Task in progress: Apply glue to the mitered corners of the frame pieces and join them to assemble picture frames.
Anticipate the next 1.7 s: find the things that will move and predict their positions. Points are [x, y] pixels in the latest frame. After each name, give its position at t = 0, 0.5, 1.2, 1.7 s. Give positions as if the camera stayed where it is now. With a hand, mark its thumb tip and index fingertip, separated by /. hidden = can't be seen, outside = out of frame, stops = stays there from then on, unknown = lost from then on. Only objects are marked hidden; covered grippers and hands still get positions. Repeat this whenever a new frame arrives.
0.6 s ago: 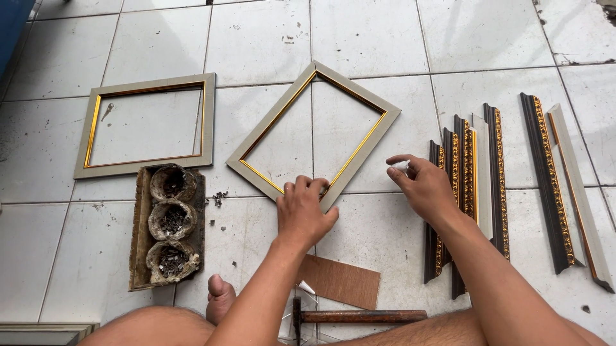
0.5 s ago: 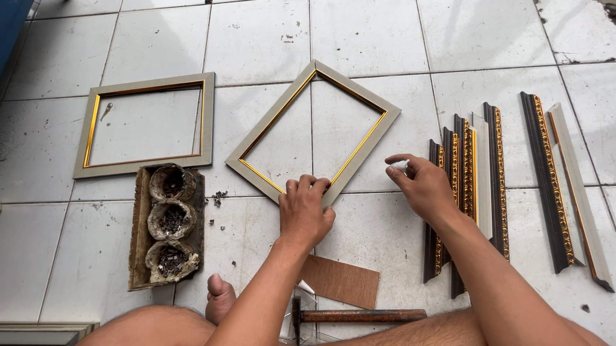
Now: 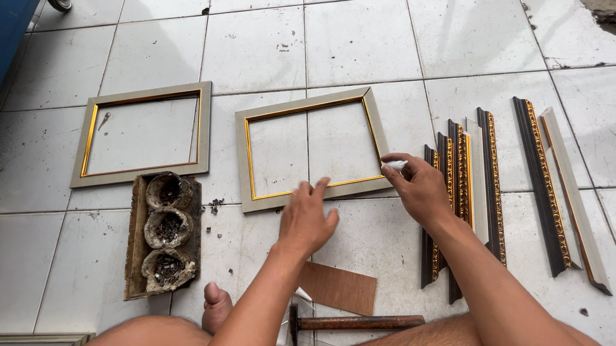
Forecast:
gray picture frame with gold trim: [313, 149] [301, 134] [303, 126] [302, 142]
left hand: [331, 213]/[327, 183] [322, 197]/[300, 174] [346, 222]/[333, 178] [316, 221]/[326, 194]

